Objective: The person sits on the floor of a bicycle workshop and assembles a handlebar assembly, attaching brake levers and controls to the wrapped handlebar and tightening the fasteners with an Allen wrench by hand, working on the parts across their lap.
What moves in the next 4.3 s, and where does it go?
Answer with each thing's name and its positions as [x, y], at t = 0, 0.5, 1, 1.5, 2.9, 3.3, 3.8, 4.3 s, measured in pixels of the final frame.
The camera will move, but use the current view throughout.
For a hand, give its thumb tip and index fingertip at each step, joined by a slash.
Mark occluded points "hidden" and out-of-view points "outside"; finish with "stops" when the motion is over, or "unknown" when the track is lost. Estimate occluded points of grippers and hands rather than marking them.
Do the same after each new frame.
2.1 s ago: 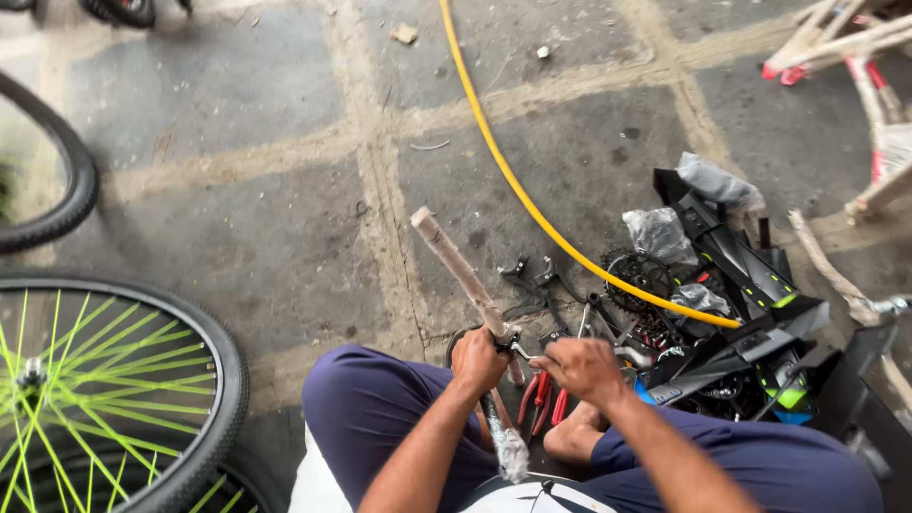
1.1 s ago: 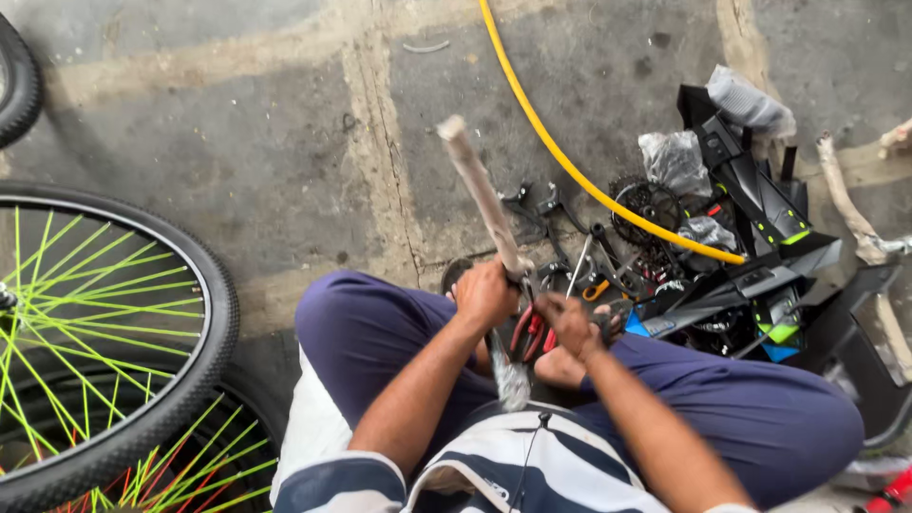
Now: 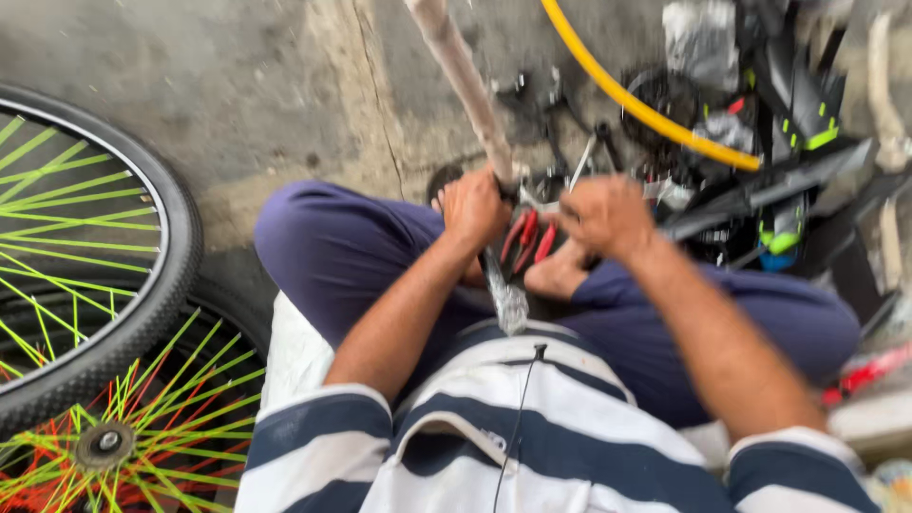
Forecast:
paper-wrapped handlebar with stem: [504, 174] [500, 184] [532, 182] [512, 123] [559, 92] [537, 84] [524, 58] [518, 136]
silver offset ring wrench: [591, 204] [595, 191] [611, 221] [719, 226] [757, 163] [724, 183] [683, 164] [638, 142]
clear plastic wrapping strip: [507, 301] [492, 312] [521, 313] [497, 212] hidden hidden [556, 246] [511, 281]
left hand: [505, 189]/[507, 173] [501, 195]/[498, 178] [530, 199]/[531, 177] [499, 123]/[489, 69] [561, 114]/[551, 31] [540, 107]/[516, 20] [555, 123]/[537, 27] [531, 176]/[530, 141]
right hand: [548, 217]/[577, 212] [528, 222]/[555, 214] [548, 218]/[585, 226] [714, 206]/[651, 207] [695, 137]/[730, 119] [657, 168]/[672, 157] [658, 161]/[652, 157] [573, 172]/[579, 172]

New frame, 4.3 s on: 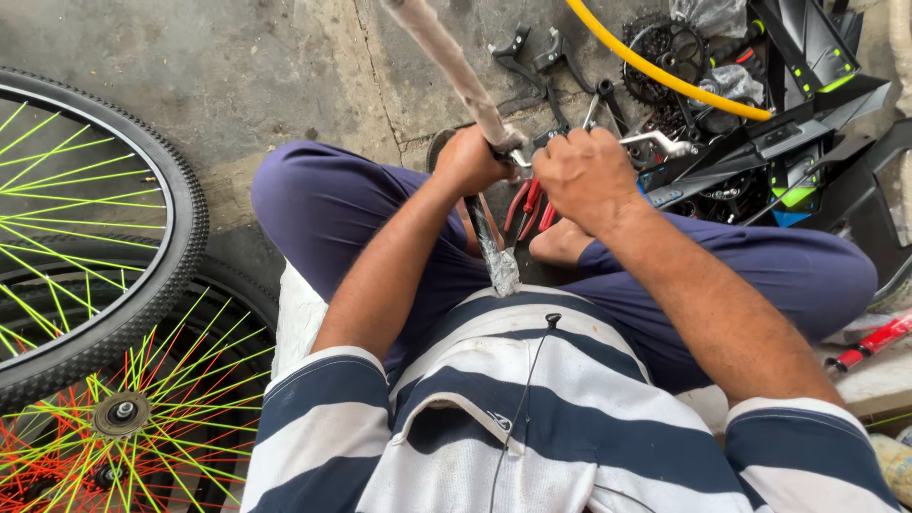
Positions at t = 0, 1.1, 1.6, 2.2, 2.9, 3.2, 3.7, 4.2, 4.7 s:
paper-wrapped handlebar with stem: [504, 140] [499, 79] [525, 84] [489, 82] [510, 110] [513, 114] [511, 103] [519, 106] [523, 107]
silver offset ring wrench: [604, 147] [519, 134] [607, 103] [512, 106] [597, 123] [600, 141] [531, 147] [602, 124] [539, 138]
clear plastic wrapping strip: [500, 266] [487, 190] [502, 196] [494, 192] [499, 228] [496, 233] [502, 222] stops
left hand: [517, 174]/[515, 144] [504, 102]/[497, 88] [514, 103]/[515, 90] [497, 99]/[493, 87] [511, 125]/[506, 112] [511, 128]/[510, 119] [511, 118]/[505, 106] [519, 123]/[516, 105] [511, 123]/[510, 112]
right hand: [550, 173]/[555, 173] [503, 141]/[499, 127] [550, 112]/[549, 99] [483, 109]/[493, 97] [538, 142]/[554, 135] [586, 152]/[598, 142] [525, 163]/[528, 158] [540, 144]/[571, 138] [515, 139]/[528, 135]

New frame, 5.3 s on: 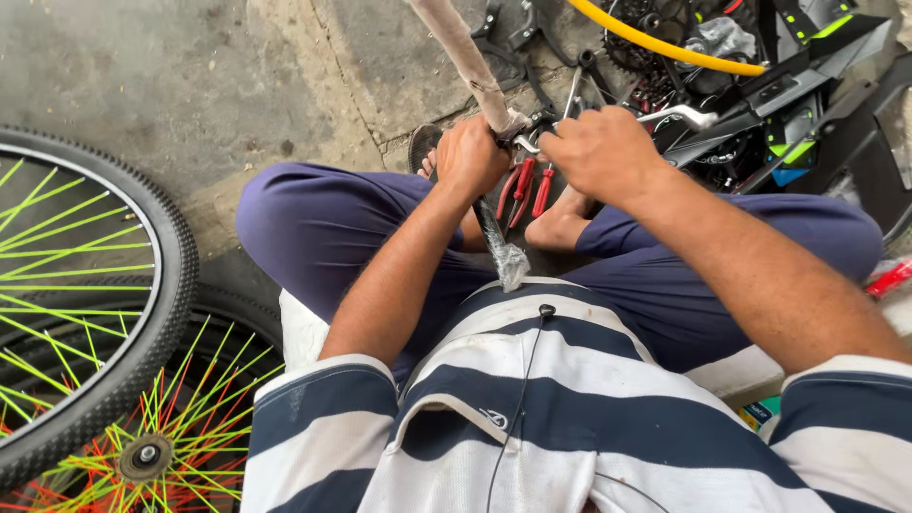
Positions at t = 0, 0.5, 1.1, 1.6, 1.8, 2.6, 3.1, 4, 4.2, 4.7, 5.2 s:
paper-wrapped handlebar with stem: [507, 127] [505, 143] [495, 116] [509, 128] [500, 139] [492, 118] [503, 126] [534, 146] [521, 136] [528, 137] [531, 147]
silver offset ring wrench: [616, 128] [610, 167] [525, 165] [615, 145] [611, 161] [534, 163] [610, 136] [543, 179] [536, 168] [630, 158] [598, 182]
left hand: [508, 144]/[501, 128] [501, 164]/[499, 154] [503, 139]/[492, 122] [514, 144]/[508, 129] [502, 161]/[497, 148] [502, 140]/[495, 123] [504, 146]/[498, 130] [524, 178]/[520, 163] [526, 150]/[518, 134] [524, 153]/[524, 140] [531, 168]/[530, 147]
right hand: [550, 163]/[561, 159] [603, 179]/[632, 176] [522, 184]/[528, 175] [537, 172]/[561, 161] [601, 176]/[623, 166] [533, 182]/[548, 175] [531, 166]/[555, 160] [508, 182]/[519, 165] [534, 188]/[538, 176] [562, 184]/[571, 176] [568, 196]/[593, 191]

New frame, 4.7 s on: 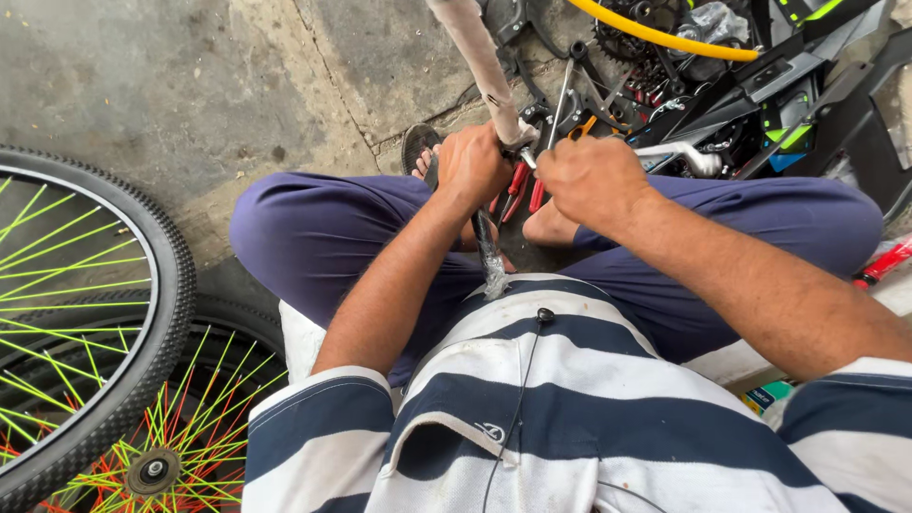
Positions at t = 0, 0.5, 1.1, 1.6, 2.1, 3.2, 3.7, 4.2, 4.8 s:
paper-wrapped handlebar with stem: [514, 134] [518, 144] [511, 138] [525, 145] [526, 159] [508, 132] [521, 158] [503, 125] [549, 32]
silver offset ring wrench: [621, 152] [588, 170] [532, 173] [627, 179] [619, 182] [613, 161] [613, 176] [548, 179] [568, 192]
clear plastic wrapping strip: [493, 275] [495, 278] [494, 271] [497, 279] [499, 282] [493, 261] [501, 283] [489, 257] [497, 188]
left hand: [511, 151]/[510, 136] [519, 166]/[517, 144] [513, 158]/[510, 135] [515, 161]/[518, 143] [521, 182]/[517, 165] [512, 153]/[508, 136] [520, 183]/[516, 169] [513, 147]/[503, 124] [594, 48]/[601, 12]
right hand: [552, 182]/[561, 173] [559, 193]/[584, 187] [533, 182]/[535, 168] [550, 193]/[567, 188] [543, 205]/[576, 195] [544, 174]/[555, 168] [546, 203]/[580, 197] [534, 188]/[564, 182] [611, 85]/[582, 41]

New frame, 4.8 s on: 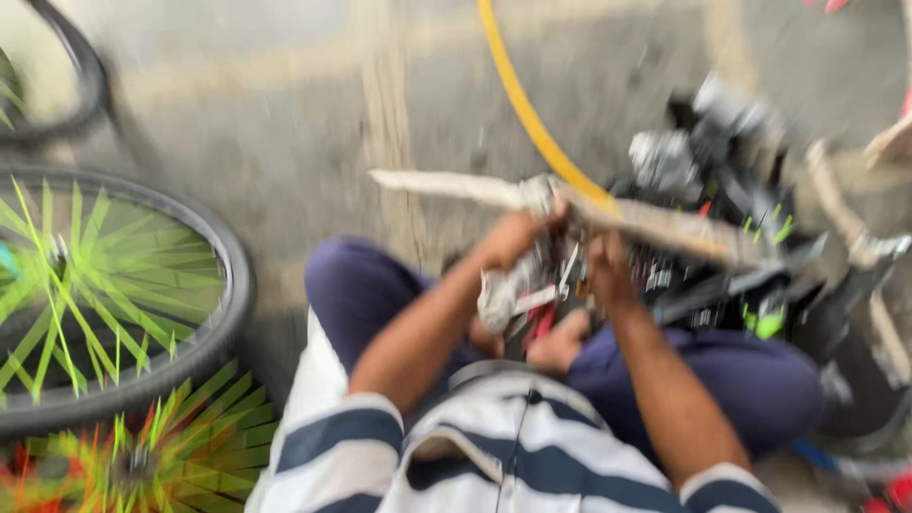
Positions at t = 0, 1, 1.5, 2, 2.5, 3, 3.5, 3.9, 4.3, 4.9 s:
paper-wrapped handlebar with stem: [549, 198] [635, 227] [663, 245] [665, 248] [652, 249] [645, 247] [658, 246] [647, 250] [640, 247] [691, 253]
clear plastic wrapping strip: [497, 295] [573, 253] [572, 267] [563, 265] [520, 237] [527, 252] [561, 279] [584, 248] [613, 257] [567, 363]
left hand: [575, 210]/[585, 194] [558, 257]/[558, 234] [534, 246]/[531, 237] [531, 289]/[548, 242] [509, 220]/[514, 234] [513, 241]/[515, 253] [544, 298]/[557, 286] [547, 274]/[580, 251] [624, 275]/[603, 271] [573, 325]/[579, 334]
right hand: [586, 236]/[574, 210] [664, 224]/[650, 203] [701, 247]/[678, 237] [716, 243]/[687, 236] [686, 236]/[668, 241] [688, 233]/[666, 242] [701, 228]/[680, 243] [681, 233]/[671, 249] [649, 223]/[646, 237] [719, 204]/[704, 223]

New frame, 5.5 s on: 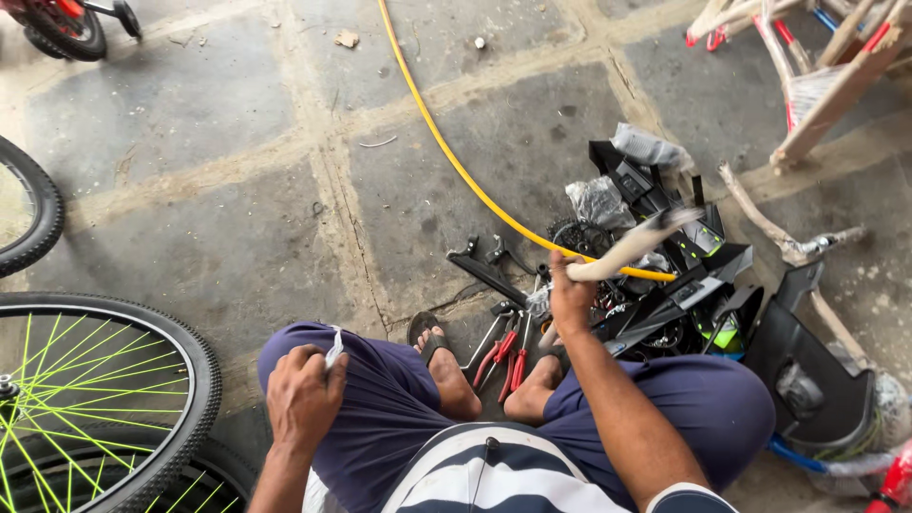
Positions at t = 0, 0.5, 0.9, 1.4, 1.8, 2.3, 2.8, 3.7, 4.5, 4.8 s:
paper-wrapped handlebar with stem: [564, 279] [522, 281] [521, 310] [524, 310] [524, 310] [524, 310] [524, 310] [527, 319] [537, 321] [522, 262]
clear plastic wrapping strip: [335, 349] [351, 351] [400, 342] [423, 329] [425, 321] [440, 333] hidden hidden hidden hidden
left hand: [344, 356]/[328, 367] [338, 366]/[333, 362] [411, 362]/[395, 346] [428, 353]/[430, 317] [432, 352]/[427, 320] [420, 359]/[406, 319] unknown
right hand: [550, 248]/[554, 259] [498, 268]/[495, 262] [453, 303]/[456, 289] [432, 328]/[420, 314] [432, 321]/[429, 311] [455, 318]/[455, 296] [449, 338]/[452, 322] [466, 337]/[466, 324] [524, 324]/[531, 306] [508, 286]/[514, 269]

